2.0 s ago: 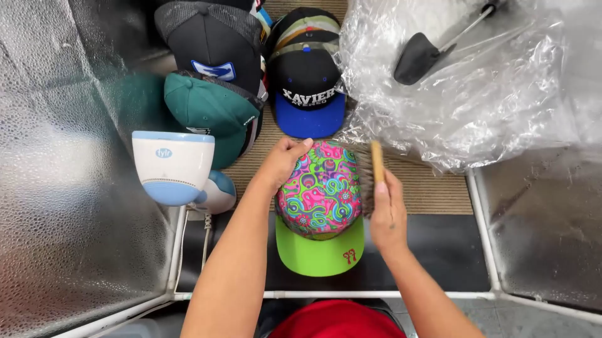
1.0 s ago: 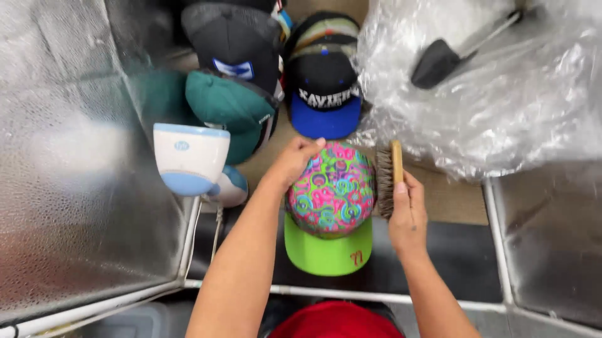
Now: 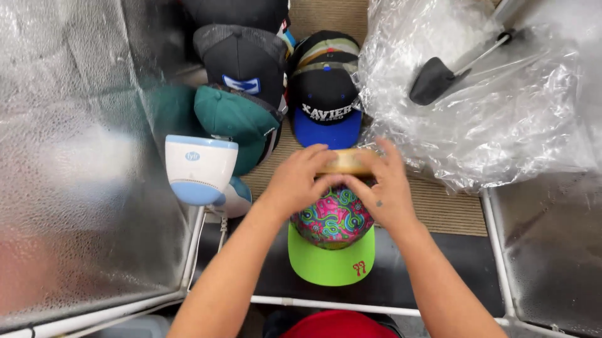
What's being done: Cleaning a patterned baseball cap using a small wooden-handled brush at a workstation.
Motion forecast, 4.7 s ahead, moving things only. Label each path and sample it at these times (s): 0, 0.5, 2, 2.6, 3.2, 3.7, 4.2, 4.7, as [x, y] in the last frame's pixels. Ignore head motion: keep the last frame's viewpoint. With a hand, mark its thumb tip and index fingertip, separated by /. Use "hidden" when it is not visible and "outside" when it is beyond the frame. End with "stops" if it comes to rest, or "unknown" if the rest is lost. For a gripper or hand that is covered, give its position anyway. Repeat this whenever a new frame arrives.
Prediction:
wooden-handled bristle brush: [346, 161] [336, 142] [285, 166] [284, 196] [316, 205] [365, 235] [312, 206] [284, 212]
left hand: [340, 179]/[336, 155] [339, 147]/[328, 142] [286, 174]/[277, 174] [289, 214]/[275, 195] [320, 232]/[310, 210] [363, 259]/[365, 233] [315, 232]/[304, 211] [290, 235]/[274, 211]
right hand: [347, 175]/[361, 154] [323, 224]/[327, 205] [321, 219]/[326, 205] [341, 184]/[342, 169] [321, 157]/[326, 151] [320, 152]/[316, 159] [319, 155]/[317, 158] [317, 150]/[318, 156]

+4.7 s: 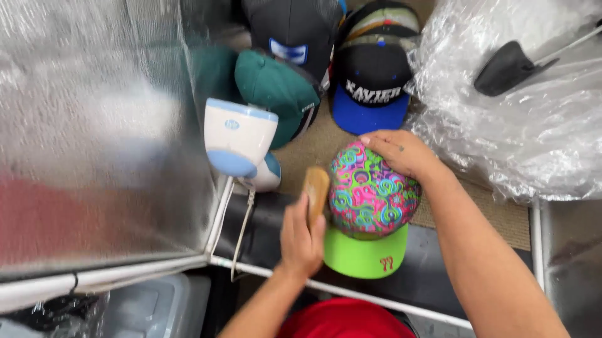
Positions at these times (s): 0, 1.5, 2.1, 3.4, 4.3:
wooden-handled bristle brush: [316, 195] [325, 169] [313, 160] [343, 139] [378, 144]
left hand: [320, 220]/[306, 193] [324, 194]/[312, 168] [316, 171]/[305, 160] [343, 154]/[332, 136] [365, 151]/[367, 135]
right hand: [361, 135]/[359, 142] [389, 123]/[383, 116] [395, 120]/[389, 115] [423, 118]/[412, 115] [376, 214]/[382, 200]

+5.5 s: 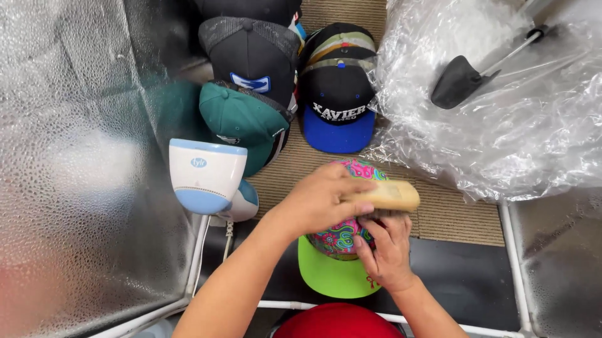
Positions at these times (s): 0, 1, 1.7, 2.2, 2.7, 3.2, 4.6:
wooden-handled bristle brush: [381, 196] [366, 174] [365, 185] [367, 161] [344, 150] [344, 149] [340, 161]
left hand: [368, 208]/[374, 186] [358, 180]/[361, 170] [353, 201]/[355, 180] [369, 163]/[387, 154] [339, 157]/[333, 146] [350, 148]/[342, 147] [345, 168]/[341, 159]
right hand: [359, 237]/[362, 221] [359, 237]/[361, 221] [326, 246]/[357, 218] stops

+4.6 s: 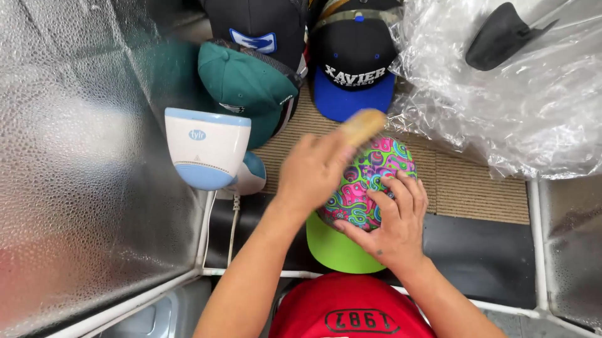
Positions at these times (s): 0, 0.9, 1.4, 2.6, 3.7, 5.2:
wooden-handled bristle brush: [356, 133] [305, 181] [304, 192] [331, 177] [397, 167] [297, 185]
left hand: [362, 141]/[356, 130] [303, 205]/[287, 181] [305, 211]/[294, 190] [325, 207]/[314, 181] [384, 189]/[391, 158] [293, 200]/[292, 187]

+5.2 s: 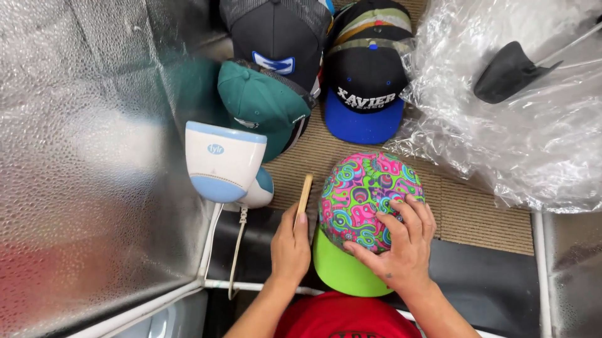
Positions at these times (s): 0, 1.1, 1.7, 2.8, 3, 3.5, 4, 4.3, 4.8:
wooden-handled bristle brush: [305, 202] [399, 161] [426, 161] [419, 164] [429, 182] [429, 205] [407, 181] [398, 138] [403, 168]
left hand: [300, 217]/[300, 204] [389, 248]/[380, 221] [387, 251]/[340, 197] [377, 232]/[336, 185] [378, 231]/[337, 185] [377, 232]/[337, 184] [377, 233]/[336, 186] [376, 231]/[337, 185] [354, 178]/[340, 184]
right hand: [346, 243]/[380, 216] [411, 175]/[410, 155] [440, 166]/[436, 158] [432, 187]/[434, 160] [437, 191]/[436, 172] [434, 216]/[435, 199] [414, 211]/[420, 190] [412, 145]/[409, 136] [415, 193]/[417, 167]

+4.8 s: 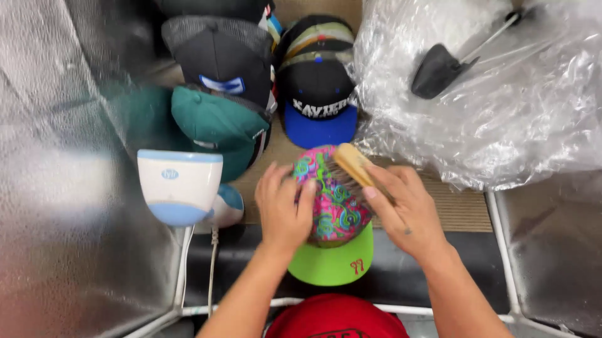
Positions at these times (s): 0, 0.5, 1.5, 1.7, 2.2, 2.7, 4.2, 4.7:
wooden-handled bristle brush: [356, 169] [394, 193] [298, 225] [383, 171] [388, 178] [344, 223] [401, 211] [362, 190]
left hand: [313, 184]/[303, 192] [318, 161]/[316, 148] [313, 162]/[318, 146] [315, 162]/[320, 144] [315, 162]/[318, 145] stops
right hand: [369, 191]/[369, 167] [400, 207]/[404, 186] [304, 248]/[295, 226] [380, 194]/[382, 172] [385, 199]/[393, 177] [350, 251]/[345, 228] [403, 229]/[414, 207] [368, 216]/[378, 189]

